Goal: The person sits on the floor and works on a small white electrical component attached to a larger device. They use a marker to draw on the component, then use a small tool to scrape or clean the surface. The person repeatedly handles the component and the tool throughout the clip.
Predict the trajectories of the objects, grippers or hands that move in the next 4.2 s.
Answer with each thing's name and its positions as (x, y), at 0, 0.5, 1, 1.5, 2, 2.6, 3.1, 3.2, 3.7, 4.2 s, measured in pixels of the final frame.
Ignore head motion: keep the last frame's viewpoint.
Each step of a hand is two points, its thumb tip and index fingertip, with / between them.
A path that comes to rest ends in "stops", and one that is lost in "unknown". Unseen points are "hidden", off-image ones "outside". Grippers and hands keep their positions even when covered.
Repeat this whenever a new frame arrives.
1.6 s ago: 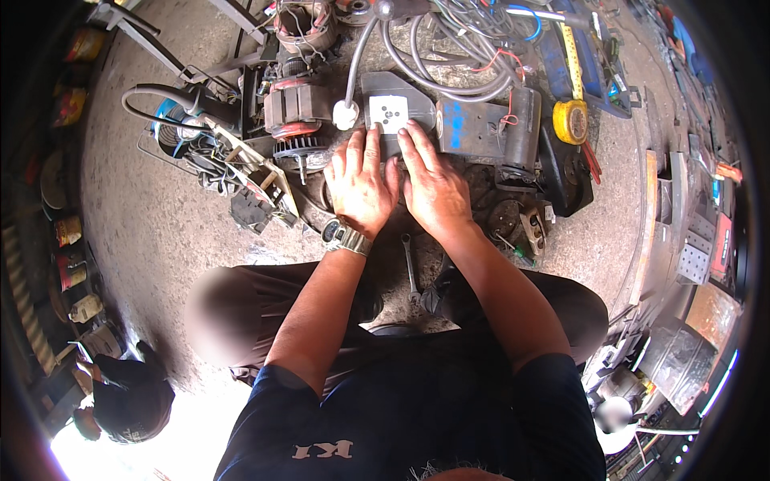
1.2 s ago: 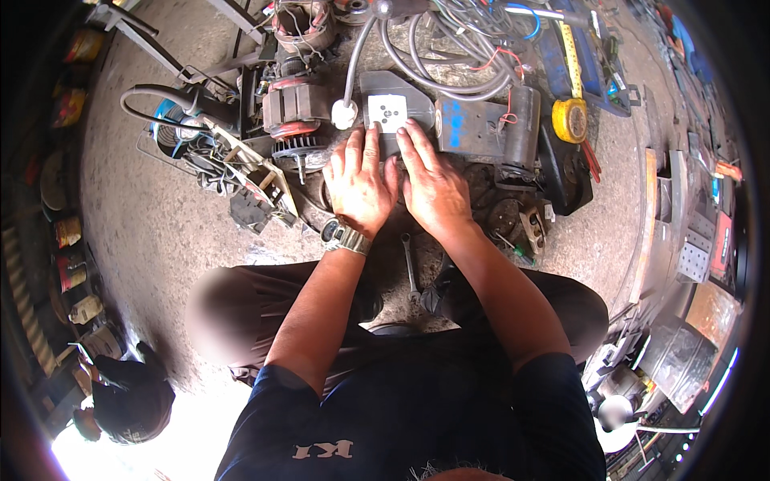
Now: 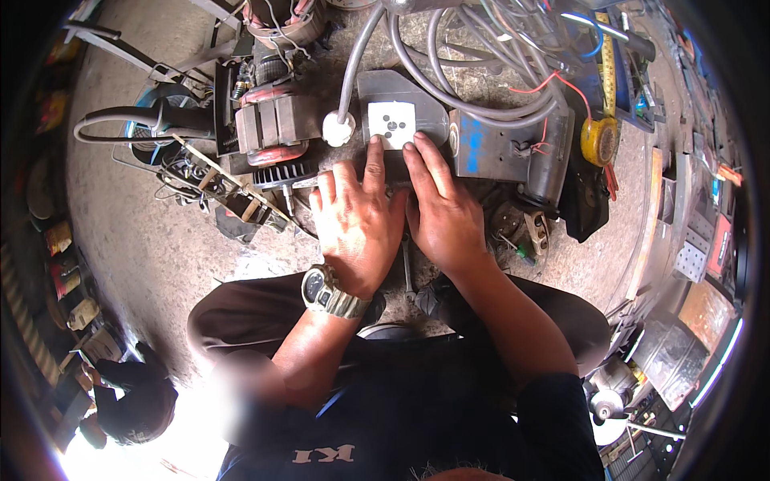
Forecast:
white square template with holes: (392, 125) (392, 130) (393, 131) (393, 133) (393, 134) (393, 133) (391, 127) (390, 124) (389, 113) (401, 99)
left hand: (396, 197)/(373, 139) (407, 204)/(367, 144) (410, 209)/(366, 145) (407, 211)/(369, 145) (406, 213)/(369, 146) (404, 215)/(368, 144) (398, 200)/(375, 139) (393, 194)/(372, 137) (387, 174)/(376, 124) (397, 170)/(403, 118)
right hand: (415, 196)/(410, 148) (416, 199)/(409, 153) (419, 200)/(410, 153) (420, 194)/(411, 155) (421, 196)/(410, 156) (421, 195)/(410, 155) (421, 195)/(409, 151) (421, 193)/(409, 150) (411, 181)/(407, 138) (423, 162)/(418, 116)

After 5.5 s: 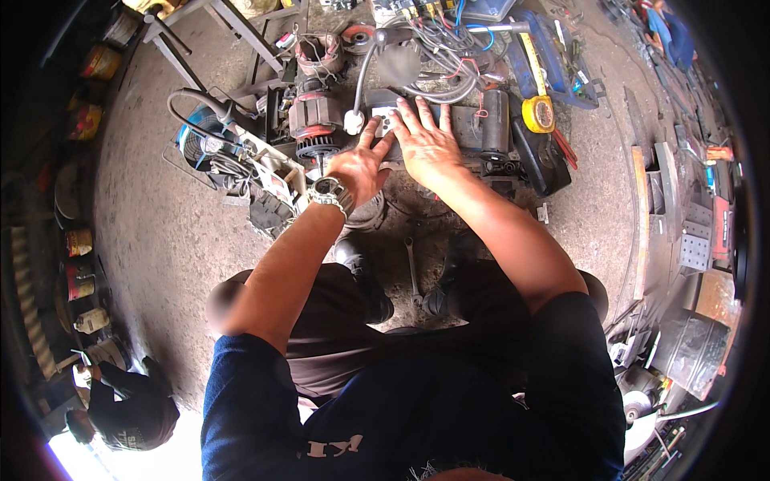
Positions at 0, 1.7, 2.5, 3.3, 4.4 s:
white square template with holes: (385, 120) (369, 134) (379, 126) (384, 120) (383, 120)
white marker pen: hidden (506, 32) (577, 27) (407, 161) (402, 169)
left hand: (384, 174)/(390, 131) (365, 184)/(370, 144) (376, 174)/(381, 137) (385, 169)/(384, 128) (377, 165)/(381, 128)
right hand: (405, 138)/(396, 111) (514, 39)/(510, 34) (574, 26)/(564, 28) (414, 175)/(418, 171) (412, 175)/(413, 172)

